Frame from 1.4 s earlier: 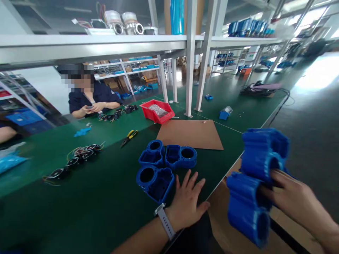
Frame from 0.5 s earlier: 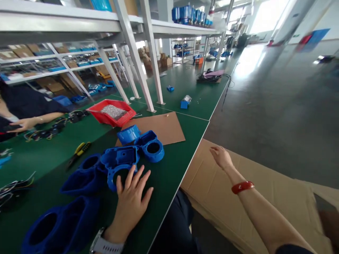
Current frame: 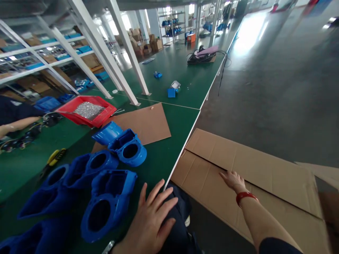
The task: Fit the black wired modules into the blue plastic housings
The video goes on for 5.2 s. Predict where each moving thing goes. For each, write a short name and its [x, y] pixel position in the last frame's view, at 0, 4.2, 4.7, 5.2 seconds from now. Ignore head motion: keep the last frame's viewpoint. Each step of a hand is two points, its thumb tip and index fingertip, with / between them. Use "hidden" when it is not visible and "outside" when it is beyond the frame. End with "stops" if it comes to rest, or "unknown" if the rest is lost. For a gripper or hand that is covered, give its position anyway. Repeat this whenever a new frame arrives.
cardboard box flap: [238, 201] [179, 231] hidden hidden
left hand: [168, 215]/[177, 199] [146, 199]/[145, 177] outside outside
right hand: [221, 175]/[226, 175] [222, 185]/[221, 186] unknown

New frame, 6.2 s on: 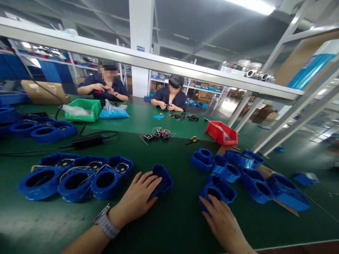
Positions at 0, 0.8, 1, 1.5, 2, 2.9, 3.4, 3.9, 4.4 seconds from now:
blue plastic housing: [158, 182] [151, 175] [152, 174] [148, 174] [148, 174] [148, 174] [148, 174] [148, 174] [153, 176]
blue plastic housing: [217, 193] [172, 177] stops
blue plastic housing: [202, 159] [201, 160] [196, 166] [199, 181] [195, 177] stops
black wired module: [148, 138] [148, 138] [148, 138] [148, 138] [148, 138] [157, 143] [154, 159] [156, 165] [156, 166]
left hand: [156, 195]/[164, 177] [159, 209]/[166, 188] [161, 213]/[170, 191] [165, 197]/[166, 188] [158, 194]/[165, 183] [158, 193]/[160, 183] [141, 162]/[145, 154] [145, 170]/[145, 178] [148, 179]/[150, 183]
right hand: [207, 207]/[201, 195] [198, 169]/[199, 159] [197, 171]/[196, 160] [196, 195]/[199, 194] [182, 149]/[181, 145] [155, 145]/[151, 139] [154, 161]/[149, 156] [156, 167]/[151, 161] [158, 168]/[152, 163]

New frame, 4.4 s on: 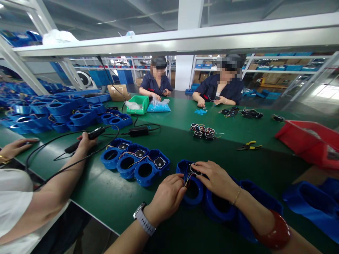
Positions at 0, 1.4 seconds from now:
blue plastic housing: [191, 183] [161, 171]
left hand: [186, 187]/[187, 191] [132, 166]/[127, 158]
right hand: [198, 174]/[190, 167] [163, 166]/[166, 163]

